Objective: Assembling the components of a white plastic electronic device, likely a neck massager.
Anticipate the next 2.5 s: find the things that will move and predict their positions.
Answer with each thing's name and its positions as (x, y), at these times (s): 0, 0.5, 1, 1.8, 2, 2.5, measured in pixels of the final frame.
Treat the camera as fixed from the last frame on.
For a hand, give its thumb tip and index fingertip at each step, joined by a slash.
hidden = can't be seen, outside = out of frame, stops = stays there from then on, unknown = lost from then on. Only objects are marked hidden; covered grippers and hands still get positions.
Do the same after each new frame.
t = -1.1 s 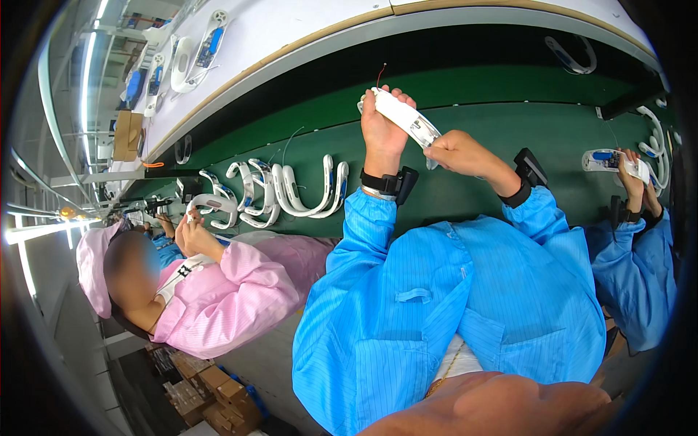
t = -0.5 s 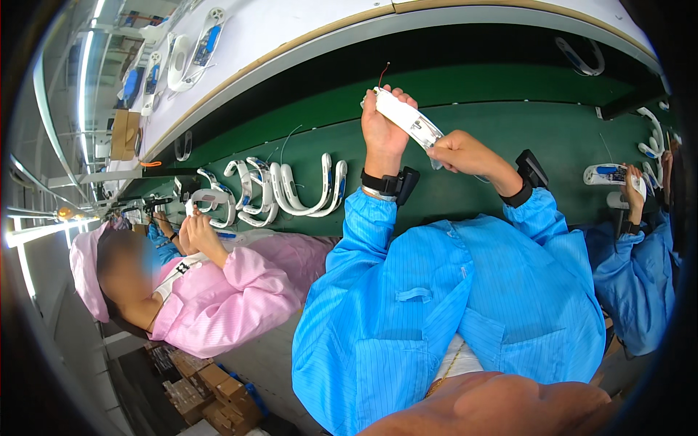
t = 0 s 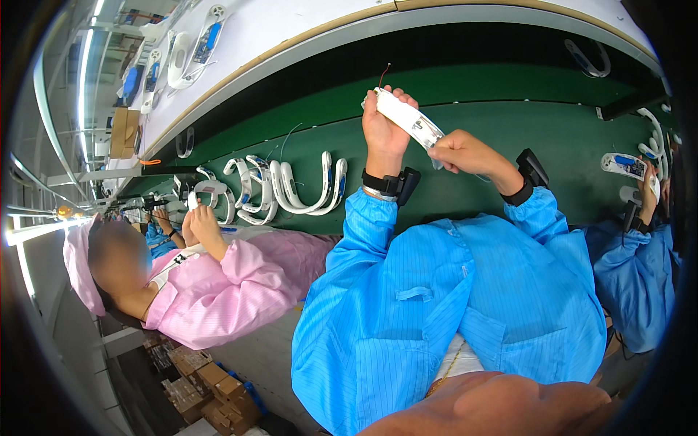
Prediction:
white curved plastic neck device housing: (407, 118) (410, 125) (416, 132) (400, 121) (400, 120) (384, 119)
right hand: (431, 154)/(450, 171) (434, 162)/(455, 177) (441, 165)/(460, 184) (430, 151)/(437, 148) (426, 144)/(431, 139) (424, 142)/(421, 136)

